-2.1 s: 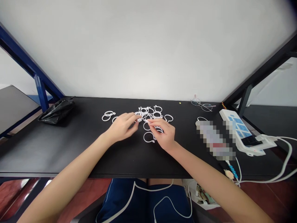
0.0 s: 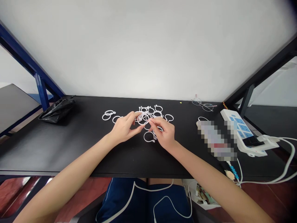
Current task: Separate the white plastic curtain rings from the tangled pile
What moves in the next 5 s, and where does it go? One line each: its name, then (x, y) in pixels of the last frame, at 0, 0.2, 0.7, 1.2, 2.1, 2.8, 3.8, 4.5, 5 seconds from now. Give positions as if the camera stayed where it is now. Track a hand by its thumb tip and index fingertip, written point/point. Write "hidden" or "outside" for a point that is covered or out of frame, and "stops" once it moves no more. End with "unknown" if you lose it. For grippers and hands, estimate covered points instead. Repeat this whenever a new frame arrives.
white plastic curtain ring: (143, 120) (140, 123) (138, 123) (136, 123) (135, 126) (134, 128) (130, 134) (131, 135) (128, 121)
left hand: (144, 126)/(142, 114) (145, 127)/(143, 116) (143, 125)/(141, 118) (141, 125)/(139, 118) (141, 129)/(141, 123) (137, 126)/(139, 126) (136, 130)/(137, 133) (136, 130)/(136, 133) (130, 114)/(132, 123)
right hand: (152, 124)/(149, 122) (149, 126)/(146, 125) (149, 126)/(145, 123) (149, 126)/(144, 125) (145, 130)/(144, 130) (144, 134)/(142, 133) (140, 138)/(143, 142) (140, 138)/(140, 142) (142, 138)/(152, 143)

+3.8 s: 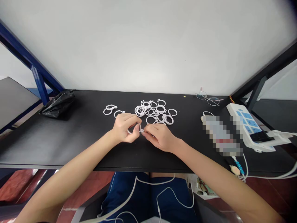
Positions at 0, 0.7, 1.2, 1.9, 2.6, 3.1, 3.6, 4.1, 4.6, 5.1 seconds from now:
white plastic curtain ring: (134, 129) (134, 130) (130, 116) (130, 110) (124, 112) (125, 112) (123, 112) (123, 113) stops
white plastic curtain ring: hidden hidden hidden (151, 132) (148, 131) (148, 129) (148, 129) (153, 118) (151, 126) (146, 123)
left hand: (139, 125)/(140, 128) (139, 125)/(139, 128) (132, 109)/(135, 118) (139, 110)/(134, 110) (131, 113)/(126, 111) (129, 112)/(125, 111) (129, 108)/(126, 107) (144, 119)/(144, 110) (154, 132)/(155, 118) (148, 126)/(151, 117)
right hand: (143, 133)/(146, 137) (143, 133)/(143, 137) (145, 133)/(156, 138) (146, 128)/(157, 132) (146, 136)/(151, 133) (146, 132)/(150, 134) (146, 133)/(149, 133) (154, 114)/(157, 114) (153, 117)/(153, 117) (153, 116)/(154, 119)

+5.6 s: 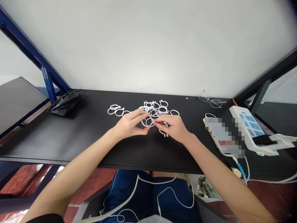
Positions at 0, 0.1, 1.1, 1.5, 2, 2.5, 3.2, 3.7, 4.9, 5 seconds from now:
white plastic curtain ring: (147, 122) (148, 122) (142, 124) (142, 127) (143, 129) (143, 128) (126, 113) stops
left hand: (148, 125)/(153, 117) (148, 125)/(152, 117) (148, 125)/(147, 123) (148, 127)/(148, 125) (149, 130)/(149, 127) (150, 129)/(148, 125) (136, 110)/(128, 107) (127, 111)/(120, 111) (121, 110)/(122, 107) (123, 107)/(125, 105)
right hand: (155, 124)/(153, 125) (154, 125)/(153, 126) (150, 130)/(150, 131) (151, 131)/(148, 131) (152, 133)/(149, 134) (151, 133)/(148, 133) (152, 126)/(149, 125) (151, 131)/(146, 127) (151, 128)/(148, 130) (152, 125)/(149, 129)

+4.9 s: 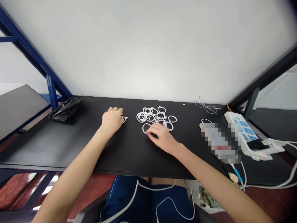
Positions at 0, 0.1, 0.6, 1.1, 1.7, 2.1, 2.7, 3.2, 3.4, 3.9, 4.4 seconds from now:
white plastic curtain ring: (147, 128) (147, 126) (148, 126) (146, 126) (143, 125) (142, 126) (142, 126) (141, 126) stops
left hand: (120, 116)/(122, 113) (122, 114)/(124, 111) (152, 132)/(150, 121) (149, 129)/(149, 123) (152, 131)/(148, 124) (150, 130)/(147, 125) (150, 128)/(146, 128) (149, 130)/(144, 129) (149, 129)/(143, 129) (148, 129)/(139, 131) (147, 129)/(138, 132)
right hand: (149, 133)/(147, 136) (150, 131)/(148, 134) (148, 132)/(147, 134) (151, 128)/(149, 127) (149, 129)/(149, 129) (152, 130)/(147, 129) (152, 128)/(149, 129) (151, 130)/(148, 131) (151, 130)/(148, 131) (150, 131)/(147, 133) (150, 131)/(148, 135)

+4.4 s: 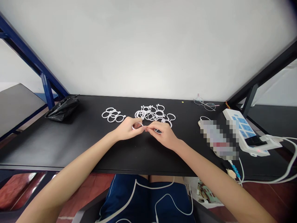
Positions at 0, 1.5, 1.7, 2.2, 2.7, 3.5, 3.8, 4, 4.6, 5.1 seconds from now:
white plastic curtain ring: (138, 126) (133, 119) (133, 119) (130, 116) (125, 115) (121, 117) stops
white plastic curtain ring: (158, 130) (158, 130) (158, 130) (158, 130) (156, 130) (154, 118) (154, 113) (160, 106) (158, 100) (147, 103)
left hand: (145, 127)/(137, 130) (139, 118)/(139, 118) (135, 117)/(137, 117) (131, 114)/(132, 115) (125, 113)/(125, 113) (120, 112)/(118, 113) (119, 105)/(119, 108) (127, 107)/(128, 108) (154, 114)/(158, 115) (147, 114)/(151, 115)
right hand: (148, 129)/(146, 133) (150, 132)/(146, 132) (151, 132)/(145, 132) (152, 130)/(149, 129) (154, 131)/(149, 130) (156, 121)/(152, 121) (153, 119)/(155, 120) (154, 117)/(156, 118) (153, 121)/(153, 121) (152, 119)/(154, 118)

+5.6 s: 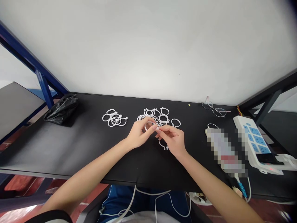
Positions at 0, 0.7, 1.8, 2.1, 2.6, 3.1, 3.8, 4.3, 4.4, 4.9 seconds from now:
white plastic curtain ring: (150, 126) (150, 129) (149, 130) (149, 130) (149, 130) (121, 122) (121, 122) (111, 125) stops
left hand: (156, 125)/(156, 126) (153, 125)/(154, 129) (152, 127)/(153, 129) (152, 127)/(153, 130) (152, 127)/(153, 130) (131, 112)/(123, 111) (126, 115)/(122, 114) (128, 115)/(132, 112) (132, 119)/(139, 116) (143, 128)/(148, 119)
right hand: (157, 131)/(157, 132) (159, 135)/(157, 138) (158, 135)/(157, 140) (158, 135)/(157, 141) (158, 135)/(156, 140) (153, 135)/(149, 130) (152, 136)/(149, 136) (158, 129)/(154, 132) (159, 128)/(155, 131) (160, 128)/(157, 131)

